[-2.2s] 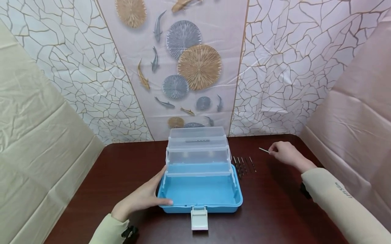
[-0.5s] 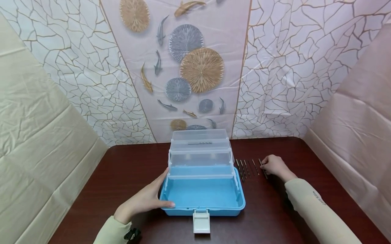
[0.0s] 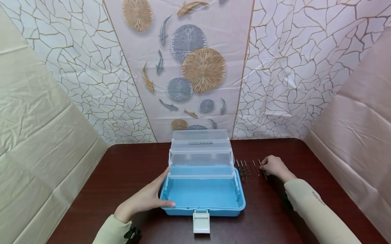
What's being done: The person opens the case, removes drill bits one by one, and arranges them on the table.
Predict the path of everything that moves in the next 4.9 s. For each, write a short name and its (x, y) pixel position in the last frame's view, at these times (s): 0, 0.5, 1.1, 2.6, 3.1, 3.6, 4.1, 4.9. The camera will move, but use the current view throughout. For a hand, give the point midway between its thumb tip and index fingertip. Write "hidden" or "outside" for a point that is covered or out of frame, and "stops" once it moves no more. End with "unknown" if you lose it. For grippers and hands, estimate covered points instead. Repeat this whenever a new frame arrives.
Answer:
right hand: (265, 167) (265, 165) (264, 151) (205, 128) (198, 137) (204, 142) (207, 141) (207, 144)

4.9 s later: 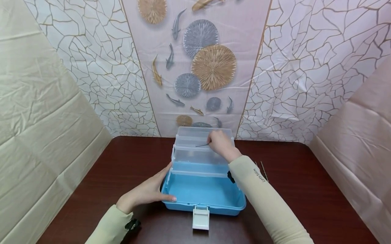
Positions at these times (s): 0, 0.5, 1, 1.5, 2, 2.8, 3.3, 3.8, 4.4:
dark twist drill bit with silver shank: (207, 144) (208, 145) (207, 145) (208, 145) (213, 142) (246, 145) (265, 154) (276, 166) (281, 174)
right hand: (212, 142) (212, 143) (212, 144) (212, 143) (218, 142) (250, 145) (270, 155) (281, 166) (286, 174)

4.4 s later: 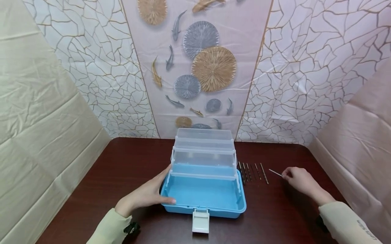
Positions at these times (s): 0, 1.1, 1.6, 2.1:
dark twist drill bit with silver shank: (281, 176) (273, 173) stops
right hand: (286, 175) (275, 173) stops

